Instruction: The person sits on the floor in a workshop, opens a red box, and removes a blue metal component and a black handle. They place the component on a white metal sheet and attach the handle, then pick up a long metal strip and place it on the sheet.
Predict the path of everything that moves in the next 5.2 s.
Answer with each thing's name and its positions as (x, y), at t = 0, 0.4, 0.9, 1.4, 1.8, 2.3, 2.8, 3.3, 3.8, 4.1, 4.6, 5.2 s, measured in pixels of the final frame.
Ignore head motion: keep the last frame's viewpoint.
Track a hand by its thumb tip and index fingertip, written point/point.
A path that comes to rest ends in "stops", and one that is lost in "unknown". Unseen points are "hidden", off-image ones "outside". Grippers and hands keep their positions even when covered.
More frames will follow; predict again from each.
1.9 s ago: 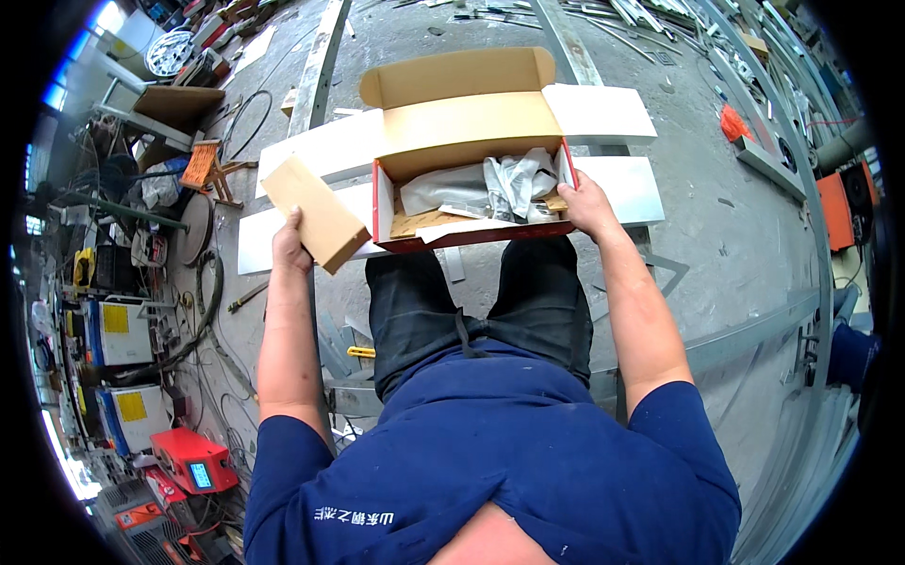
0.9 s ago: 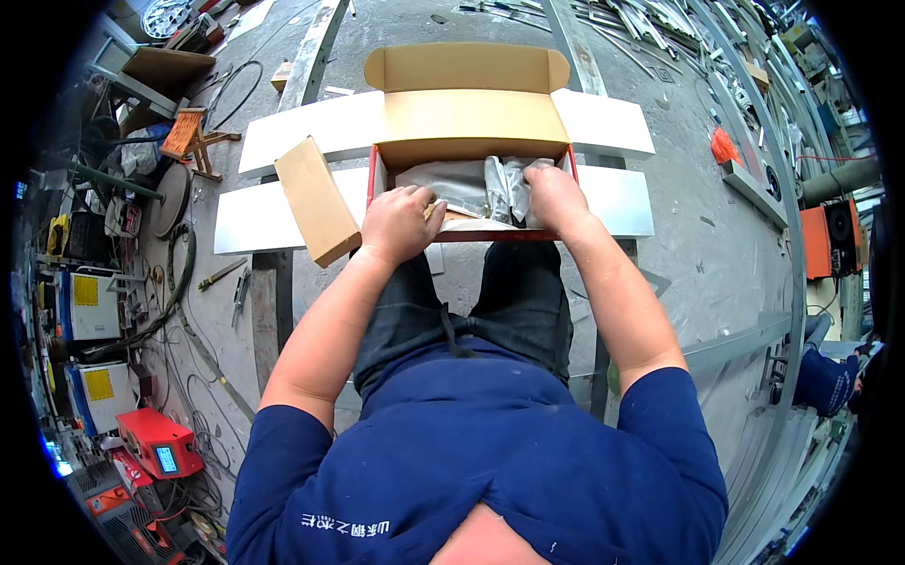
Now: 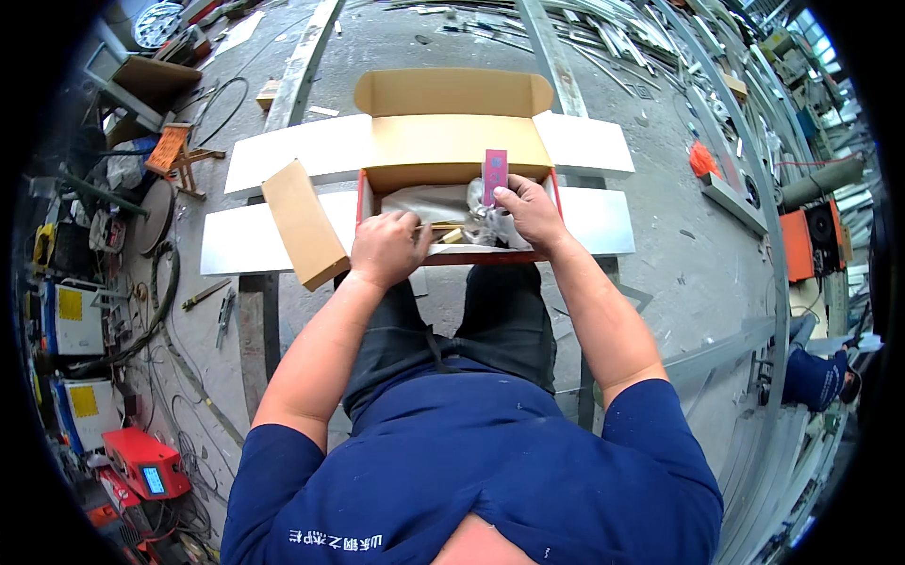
brass lock cylinder with pink key packet: (493, 184) (536, 159) (456, 174) (441, 222) (443, 220) (447, 220) (443, 224) (443, 222) stops
long part wrapped in a white bag: (428, 202) (428, 202) (428, 202) (428, 202) (428, 202) (428, 202) (428, 202) (489, 181) (488, 172) (491, 184) (452, 161) (440, 121)
white protective sleeve: (488, 219) (488, 219) (488, 219) (487, 213) (491, 211) (488, 209) (487, 208) (497, 214) (473, 207) (501, 229) (485, 220) (466, 191)
black door handle with backplate: hidden hidden hidden hidden (499, 230) (501, 229) (498, 231) (496, 217) (484, 216) (477, 215) (467, 215) (480, 174)
left hand: (428, 226)/(414, 231) (423, 226)/(411, 230) (425, 227)/(410, 232) (436, 226)/(425, 214) (437, 234)/(421, 227) (439, 244)/(431, 207) (433, 243)/(428, 213) (433, 233)/(421, 187) (452, 197)/(461, 162) (454, 191)/(461, 165) (407, 178)/(417, 153) (407, 137)/(414, 119)
right hand: (494, 189)/(484, 185) (549, 150)/(531, 143) (470, 176)/(462, 158) (500, 214)/(505, 199) (519, 176)/(522, 176) (500, 211)/(508, 205) (511, 197)/(509, 176) (515, 162)/(510, 156) (467, 212)/(462, 201) (525, 156)/(535, 131) (502, 119)/(488, 113) (471, 205)/(479, 203)

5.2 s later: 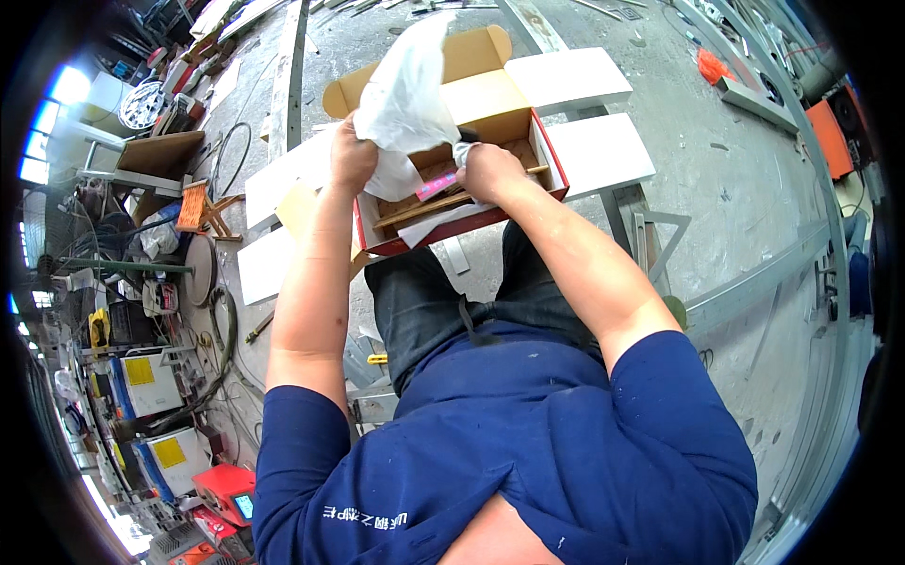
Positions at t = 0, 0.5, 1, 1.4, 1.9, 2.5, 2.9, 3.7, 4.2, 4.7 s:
long part wrapped in a white bag: (403, 102) (452, 121) (456, 144) (459, 161) stops
white protective sleeve: (460, 158) (509, 177) (471, 216) (451, 232) (467, 264) (483, 294) (456, 346) (379, 239) (404, 213) (403, 189)
black door handle with backplate: (468, 138) (535, 150) (489, 172) (440, 211) (448, 223) (464, 254) (451, 290) (532, 137) (558, 177) (553, 170)
left hand: (382, 127)/(384, 109) (414, 141)/(422, 116) (412, 164)/(430, 152) (475, 267)/(481, 251) (464, 295)/(476, 267) (472, 314)/(487, 292) (451, 358)/(454, 341) (326, 229)/(335, 215) (446, 231)/(420, 231) (453, 231)/(432, 196)
right hand: (468, 171)/(478, 166) (568, 103)/(566, 98) (504, 137)/(503, 121) (449, 223)/(441, 187) (516, 171)/(509, 167) (526, 218)/(514, 204) (526, 316)/(510, 293) (574, 204)/(581, 180) (588, 238)/(597, 213) (578, 233)/(588, 211)

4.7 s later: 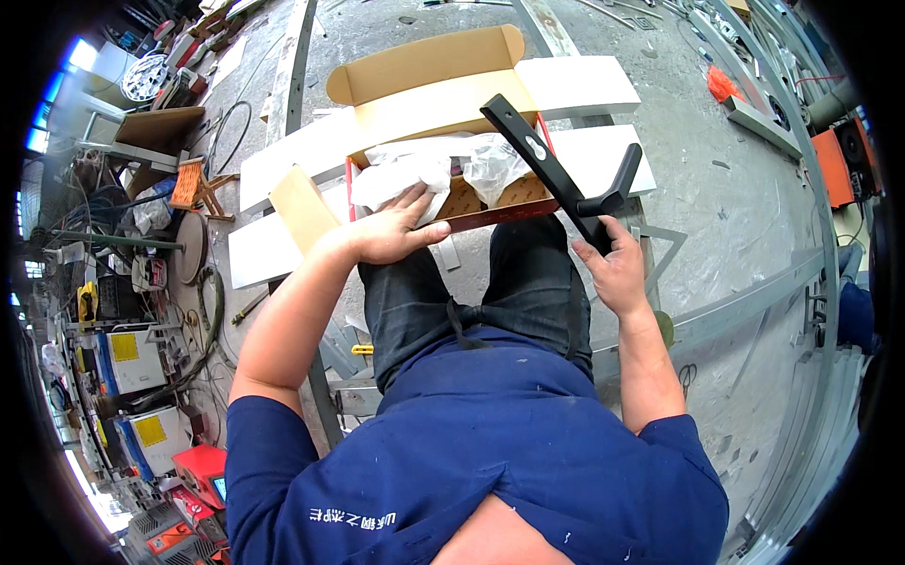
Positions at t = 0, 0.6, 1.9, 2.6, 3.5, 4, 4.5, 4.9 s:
red cardboard box with brown lid: (444, 153) (444, 153) (444, 153) (444, 153) (531, 50) (793, 381) (683, 384) (659, 392)
long part wrapped in a white bag: (467, 157) (467, 157) (482, 162) (740, 372) stops
white protective sleeve: (400, 184) (415, 182) (428, 190) (716, 366) stops
black door handle with backplate: (554, 177) (550, 182) (565, 180) (467, 197) (276, 316) (316, 226) (309, 189) (340, 197)
left hand: (448, 230)/(429, 192) (433, 194)/(423, 195) (468, 197)/(443, 183) (460, 225)/(479, 194) (269, 304)/(284, 317) (319, 210)/(336, 230) (328, 160)/(350, 178) (360, 165)/(386, 181)
right hand: (574, 243)/(586, 221) (570, 250)/(582, 229) (581, 248)/(593, 233) (513, 264)/(522, 232) (632, 156)/(628, 151) (744, 405)/(746, 403) (658, 402)/(653, 400) (655, 410)/(649, 410)

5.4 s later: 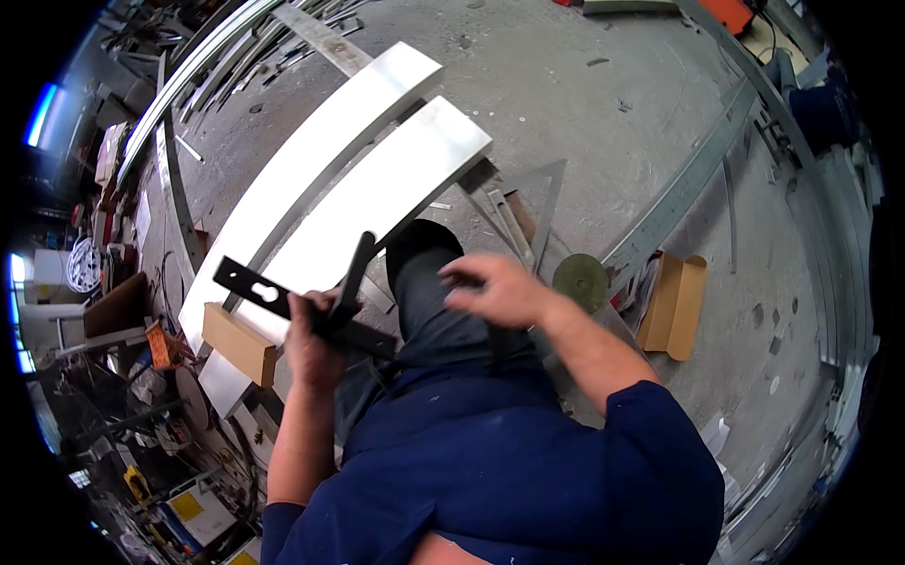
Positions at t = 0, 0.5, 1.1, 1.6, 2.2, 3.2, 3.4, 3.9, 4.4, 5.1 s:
small brown carton: (239, 345) (239, 345) (252, 334) (286, 350) (290, 331) (348, 367) (347, 362) (335, 381) (353, 389) (355, 387)
black door handle with backplate: (308, 311) (440, 212) (370, 213) (355, 222) stops
blue lock body in clear plastic bag: hidden hidden hidden hidden hidden (364, 353) (367, 351) (373, 345) (380, 340) (381, 340)
left hand: (287, 297)/(321, 309) (320, 359)/(301, 336) (266, 359)/(280, 353) (294, 391)/(305, 376) (289, 370)/(230, 355) (322, 408)/(332, 407) (327, 398)/(328, 408) (301, 392)/(281, 392) (328, 411)/(318, 403) (342, 366)/(334, 374)
right hand: (461, 294)/(457, 272) (454, 273)/(454, 243) (406, 214)/(397, 190) (357, 333)/(313, 301) (314, 331)/(303, 300) (345, 313)/(345, 330) (353, 307)/(363, 298) (376, 297)/(367, 317) (363, 336)/(363, 337) (360, 327)/(372, 327)

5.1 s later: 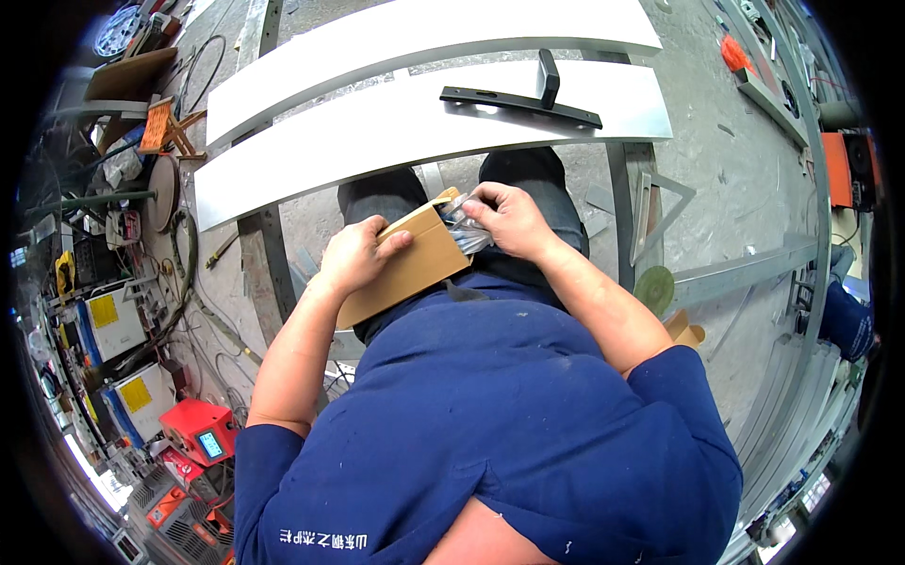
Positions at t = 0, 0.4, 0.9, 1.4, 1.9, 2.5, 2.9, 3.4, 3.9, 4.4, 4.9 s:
small brown carton: (403, 264) (403, 262) (403, 261) (401, 261) (393, 233) (393, 230) (390, 235) (408, 254) (405, 260) stops
slotted metal strike plate: (460, 206) (468, 213) (474, 208) (565, 198) (739, 349) (697, 352) (724, 340) (530, 134) (433, 130) stops
blue lock body in clear plastic bag: (468, 232) (464, 230) (467, 227) (454, 221) (443, 205) (439, 204) (434, 207) (467, 222) (472, 229) (480, 208) (475, 204)
left hand: (412, 236)/(384, 238) (413, 236)/(386, 238) (411, 237)/(383, 239) (397, 232)/(376, 234) (401, 208)/(383, 214) (400, 209)/(380, 217) (393, 213)/(379, 216) (415, 230)/(391, 229) (421, 239)/(391, 237) (406, 241)/(378, 239) (402, 237)/(377, 238)
right hand: (464, 207)/(472, 215) (470, 226)/(468, 218) (484, 213)/(483, 208) (615, 213)/(613, 208) (713, 376)/(715, 372) (675, 378)/(670, 375) (698, 369)/(695, 364) (573, 159)/(570, 168) (476, 219)/(479, 213) (511, 181)/(500, 185) (515, 202)/(507, 192)

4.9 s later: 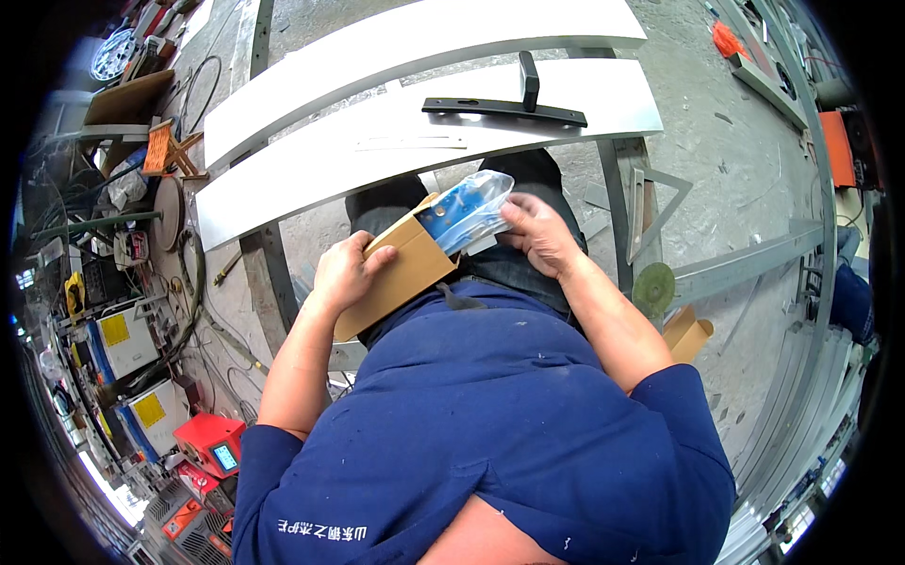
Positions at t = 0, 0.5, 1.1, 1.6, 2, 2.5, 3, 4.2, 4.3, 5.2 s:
small brown carton: (392, 274) (383, 276) (381, 272) (372, 276) (386, 284) stops
narrow metal strip: (495, 230) (484, 227) (749, 295) (657, 358) hidden hidden hidden hidden hidden hidden
blue lock body in clear plastic bag: (464, 212) (449, 199) (447, 206) (425, 214) (448, 225) (470, 250) (469, 249) (481, 220) (470, 225) (482, 226)
left hand: (393, 250)/(371, 251) (377, 243)/(366, 251) (370, 247)/(359, 250) (359, 240)/(353, 246) (366, 248)/(360, 250) (381, 265)/(366, 259) (390, 262)/(370, 257) (402, 221)/(413, 217) (406, 218)/(413, 227) (401, 212)/(408, 219)
right hand: (502, 208)/(496, 198) (506, 212)/(506, 208) (745, 314)/(734, 313) (662, 367)/(659, 371) (702, 286)/(693, 280) (512, 227)/(498, 224) (504, 255)/(498, 246) (539, 208)/(532, 202) (523, 211)/(515, 205) (548, 226)/(537, 224)

